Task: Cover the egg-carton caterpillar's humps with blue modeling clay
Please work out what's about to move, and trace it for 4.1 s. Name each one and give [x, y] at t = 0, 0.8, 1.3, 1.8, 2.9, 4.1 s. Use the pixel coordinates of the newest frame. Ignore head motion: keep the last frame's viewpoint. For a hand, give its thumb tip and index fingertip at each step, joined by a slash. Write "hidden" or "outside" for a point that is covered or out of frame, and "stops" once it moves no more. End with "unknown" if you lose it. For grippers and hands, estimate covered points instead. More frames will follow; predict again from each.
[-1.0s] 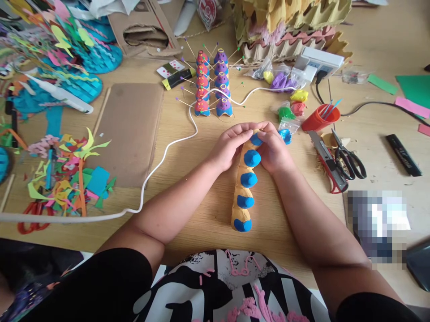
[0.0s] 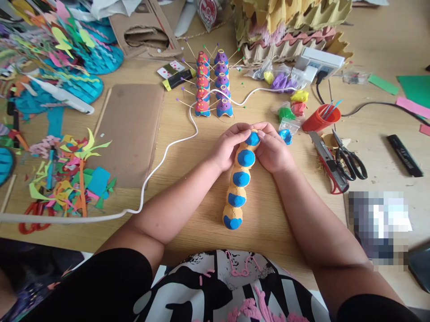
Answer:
yellow egg-carton caterpillar with blue humps: [241, 180] [237, 179] [237, 179] [237, 180] [250, 178] [249, 181]
left hand: [253, 128]/[248, 130] [251, 125]/[248, 128] [252, 126]/[248, 128] [255, 128]/[250, 131] [261, 136]/[261, 125] [261, 139]/[256, 129]
right hand: [258, 130]/[256, 128] [264, 123]/[258, 127] [260, 130]/[259, 128] [257, 128]/[260, 129] [264, 126]/[260, 126] [260, 127]/[257, 128]

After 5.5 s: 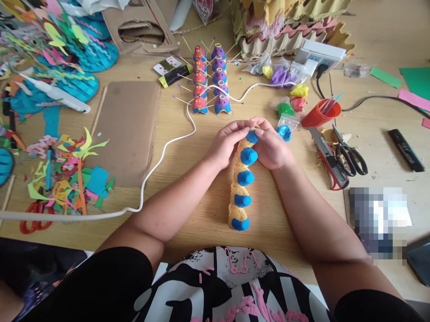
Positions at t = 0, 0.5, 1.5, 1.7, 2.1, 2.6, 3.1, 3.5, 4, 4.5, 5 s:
yellow egg-carton caterpillar with blue humps: [243, 179] [238, 179] [240, 172] [239, 170] [235, 170] [236, 169] [247, 175] [245, 177] [246, 182] stops
small plastic bag of blue clay: [285, 131] [285, 131] [285, 131] [285, 131] [285, 131] [285, 131] [285, 131] [285, 131] [280, 131] [257, 124] [258, 123]
left hand: [252, 124]/[250, 126] [251, 126]/[248, 125] [249, 122]/[248, 116] [243, 116]/[248, 116] [242, 118]/[244, 116] [247, 116]/[243, 117] unknown
right hand: [255, 127]/[253, 124] [251, 131]/[251, 124] [246, 135]/[250, 119] [246, 134]/[249, 117] [246, 134]/[246, 119] [290, 106]/[282, 116] [245, 137]/[252, 127] [242, 141]/[249, 134] [283, 132]/[290, 125] [263, 124]/[258, 114] [268, 122]/[260, 112]

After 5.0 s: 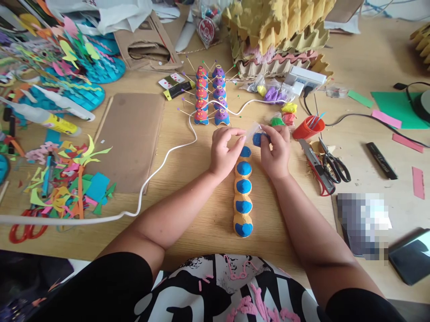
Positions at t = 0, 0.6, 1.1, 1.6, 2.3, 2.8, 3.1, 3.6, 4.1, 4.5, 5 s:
small plastic bag of blue clay: [256, 138] [257, 140] [261, 143] [257, 140] [252, 134] [254, 130] [251, 130] [256, 137] [259, 138] [258, 137] [255, 140]
left hand: [243, 134]/[243, 133] [242, 138]/[241, 138] [246, 139]/[247, 139] [251, 141]/[249, 140] [246, 136]/[245, 138] [251, 141]/[252, 143] [245, 138]/[244, 140] [244, 135]/[239, 136] [245, 135]/[244, 136] [241, 134]/[245, 134] [249, 142]/[248, 135]
right hand: [263, 134]/[256, 125] [255, 139]/[253, 133] [257, 140]/[256, 143] [253, 144]/[252, 148] [248, 145]/[249, 144] [249, 142]/[252, 149] [251, 143]/[251, 151] [244, 147]/[250, 125] [249, 142]/[252, 125] [253, 140]/[252, 125] [256, 142]/[248, 128]

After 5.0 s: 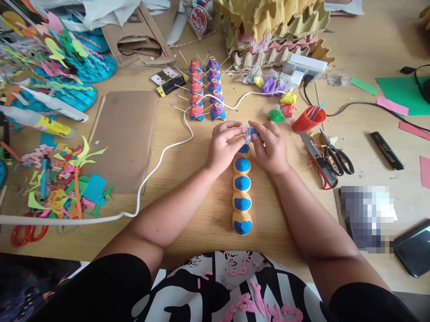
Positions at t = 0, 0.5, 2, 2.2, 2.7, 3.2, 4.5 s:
small plastic bag of blue clay: [249, 133] [259, 126] [257, 133] [255, 133] [258, 135] [259, 133] [287, 133]
small piece of blue clay: hidden hidden [238, 121] [237, 123] [236, 123] [236, 123] [245, 130]
left hand: [247, 136]/[246, 130] [240, 126]/[237, 128] [248, 134]/[239, 121] [246, 132]/[237, 122] [246, 135]/[235, 122] [248, 136]/[236, 123] [223, 118]/[246, 128]
right hand: [253, 136]/[244, 122] [264, 128]/[257, 113] [257, 128]/[255, 132] [256, 128]/[254, 130] [247, 134]/[248, 134] [253, 132]/[255, 133] [246, 134]/[247, 128]

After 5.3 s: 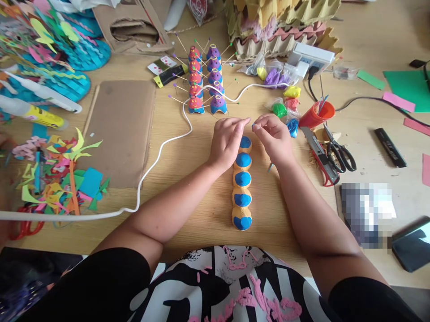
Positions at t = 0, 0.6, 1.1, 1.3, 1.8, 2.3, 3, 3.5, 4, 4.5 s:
small piece of blue clay: [254, 127] [249, 138] [249, 136] [249, 135] [250, 132] [247, 139] hidden hidden hidden hidden
left hand: [241, 123]/[252, 120] [236, 118]/[246, 123] [251, 129]/[245, 133] [249, 128]/[245, 131] [244, 122]/[243, 125] [240, 122]/[241, 120] [244, 126]/[244, 124] [242, 124]/[243, 122] stops
right hand: [253, 127]/[254, 131] [245, 144]/[250, 143] [248, 139]/[253, 138] [250, 133]/[254, 135] [248, 133]/[252, 136] [245, 144]/[248, 143] [242, 144]/[244, 135] [243, 143]/[239, 135] [243, 145]/[237, 139] [247, 141]/[243, 133]

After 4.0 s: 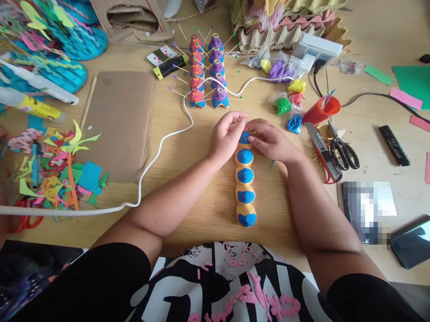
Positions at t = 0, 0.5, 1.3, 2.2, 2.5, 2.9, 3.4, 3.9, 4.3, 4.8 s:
yellow egg-carton caterpillar with blue humps: [245, 177] [247, 174] [252, 165] [246, 164] stops
left hand: [246, 118]/[246, 117] [248, 118]/[247, 117] [247, 115]/[248, 109] [244, 111]/[244, 102] [244, 114]/[245, 106] [243, 113]/[245, 106] [250, 112]/[247, 107] [254, 120]/[248, 112] [254, 120]/[250, 111] [252, 118]/[251, 110]
right hand: [245, 140]/[239, 134] [249, 136]/[245, 128] [260, 122]/[255, 114] [256, 116]/[256, 112] [254, 117]/[256, 113] [256, 118]/[255, 113] [256, 116]/[257, 115] [254, 119]/[254, 117] [257, 118]/[255, 116] [261, 115]/[256, 115]

